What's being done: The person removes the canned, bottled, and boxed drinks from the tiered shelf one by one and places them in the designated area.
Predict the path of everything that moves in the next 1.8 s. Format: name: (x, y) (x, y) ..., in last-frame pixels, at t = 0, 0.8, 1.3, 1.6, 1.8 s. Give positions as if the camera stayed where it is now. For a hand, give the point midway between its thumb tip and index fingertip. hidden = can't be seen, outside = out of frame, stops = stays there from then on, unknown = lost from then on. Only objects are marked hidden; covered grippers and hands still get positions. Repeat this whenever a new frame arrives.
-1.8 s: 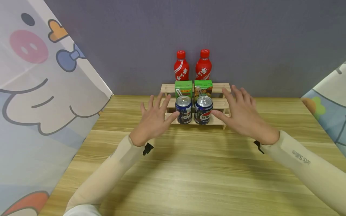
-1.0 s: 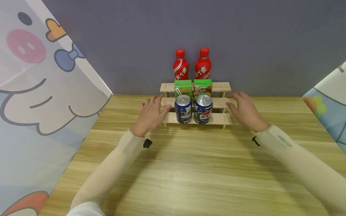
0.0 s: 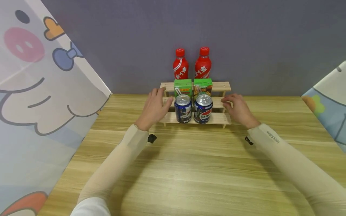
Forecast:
left hand: (168, 91) (172, 77) (174, 65) (175, 55) (176, 52)

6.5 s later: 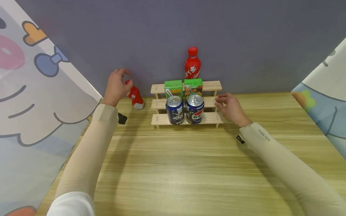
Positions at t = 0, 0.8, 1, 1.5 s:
left hand: (128, 76) (157, 63) (165, 60) (183, 54)

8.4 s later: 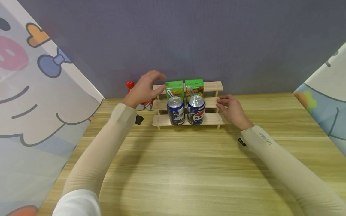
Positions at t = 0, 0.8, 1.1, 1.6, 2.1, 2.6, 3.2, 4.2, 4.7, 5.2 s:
green and yellow juice box: (175, 91) (175, 91) (175, 92) (175, 92) (168, 91) (161, 92) (146, 98) (134, 108) stops
left hand: (165, 82) (174, 87) (174, 87) (174, 87) (166, 85) (158, 86) (139, 93) (126, 104) (125, 106) (124, 106)

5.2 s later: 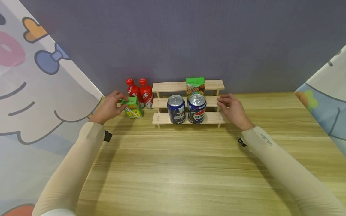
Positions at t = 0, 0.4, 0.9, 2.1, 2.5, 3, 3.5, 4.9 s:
left hand: (124, 105) (124, 105) (124, 104) (135, 99) (142, 97) (154, 91) (165, 84) (195, 81)

